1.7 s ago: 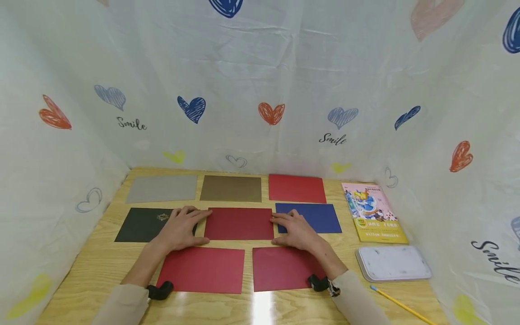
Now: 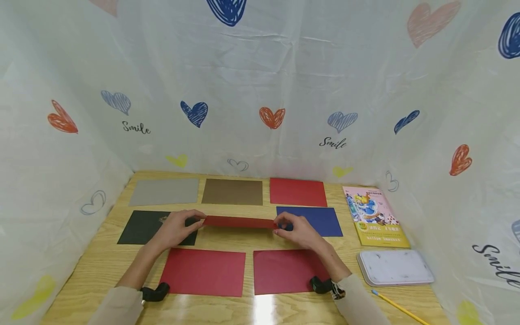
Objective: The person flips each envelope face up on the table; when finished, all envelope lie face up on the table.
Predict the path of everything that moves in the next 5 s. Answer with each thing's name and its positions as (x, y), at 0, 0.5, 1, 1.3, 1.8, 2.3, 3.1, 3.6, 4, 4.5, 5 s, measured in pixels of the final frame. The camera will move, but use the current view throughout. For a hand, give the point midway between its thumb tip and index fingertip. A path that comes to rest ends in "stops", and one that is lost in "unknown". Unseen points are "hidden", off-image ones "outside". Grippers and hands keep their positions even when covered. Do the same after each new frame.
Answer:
left hand: (201, 223) (202, 226) (202, 224) (202, 222) (203, 219) (204, 221) (206, 227) (206, 228) (206, 228) (201, 230) (179, 248)
right hand: (272, 230) (275, 227) (274, 226) (273, 224) (271, 223) (267, 223) (267, 226) (267, 227) (267, 228) (267, 228) (250, 251)

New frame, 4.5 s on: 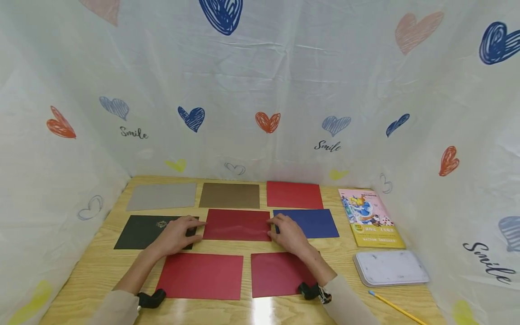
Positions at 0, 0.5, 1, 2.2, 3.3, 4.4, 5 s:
bright red envelope: (201, 276) (201, 276) (201, 276) (202, 275) (202, 273) (202, 264) (206, 247)
left hand: (199, 233) (176, 251) (162, 262) (164, 262) (164, 264) (160, 261) (161, 255)
right hand: (264, 231) (247, 253) (238, 272) (238, 272) (241, 276) (241, 271) (243, 257)

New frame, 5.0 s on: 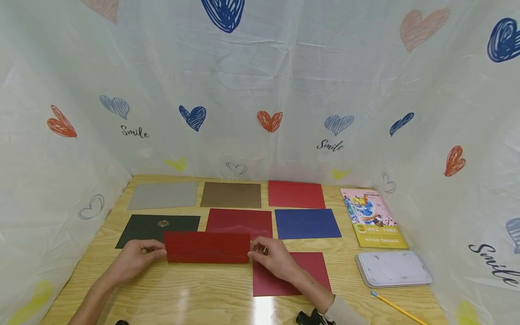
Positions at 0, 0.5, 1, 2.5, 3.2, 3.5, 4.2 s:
bright red envelope: (207, 247) (209, 245) (209, 245) (207, 265) (207, 274) stops
left hand: (162, 255) (164, 254) (164, 253) (168, 251) (170, 260) (170, 261) (171, 264)
right hand: (245, 258) (247, 242) (246, 241) (242, 257) (240, 262) (240, 264) (240, 269)

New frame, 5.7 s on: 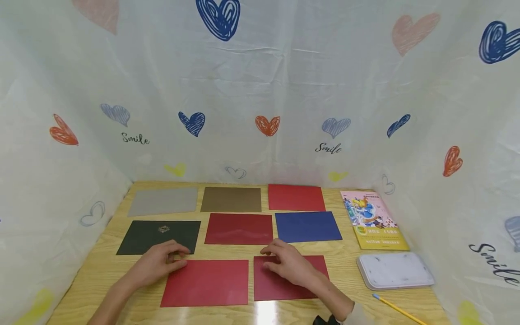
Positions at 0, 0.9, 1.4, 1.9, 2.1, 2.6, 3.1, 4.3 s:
left hand: (184, 263) (246, 273) (250, 278) stops
right hand: (259, 263) (320, 265) (319, 271) (319, 271) (318, 271) (319, 271) (326, 273) (329, 272)

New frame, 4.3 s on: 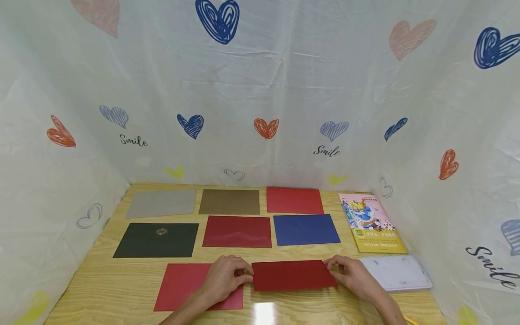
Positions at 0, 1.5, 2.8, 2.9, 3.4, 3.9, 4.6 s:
dark red envelope: (292, 275) (287, 260) (289, 273) stops
left hand: (251, 282) (250, 261) (253, 266) (253, 267) (253, 269) (253, 269) (256, 262)
right hand: (328, 275) (323, 254) (316, 263) (316, 264) (315, 266) (315, 266) (315, 259)

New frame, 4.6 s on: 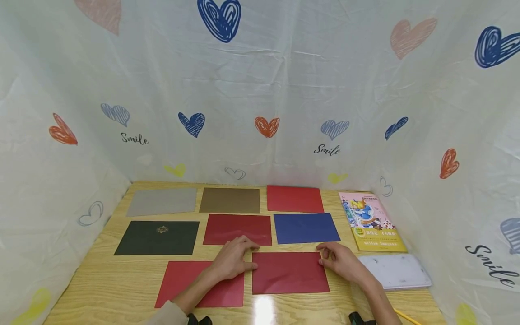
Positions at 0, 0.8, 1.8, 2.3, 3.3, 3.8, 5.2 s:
left hand: (256, 260) (276, 235) (274, 235) (275, 231) (273, 232) (275, 228) (275, 218)
right hand: (316, 257) (333, 227) (334, 227) (336, 229) (340, 230) (340, 223) (335, 218)

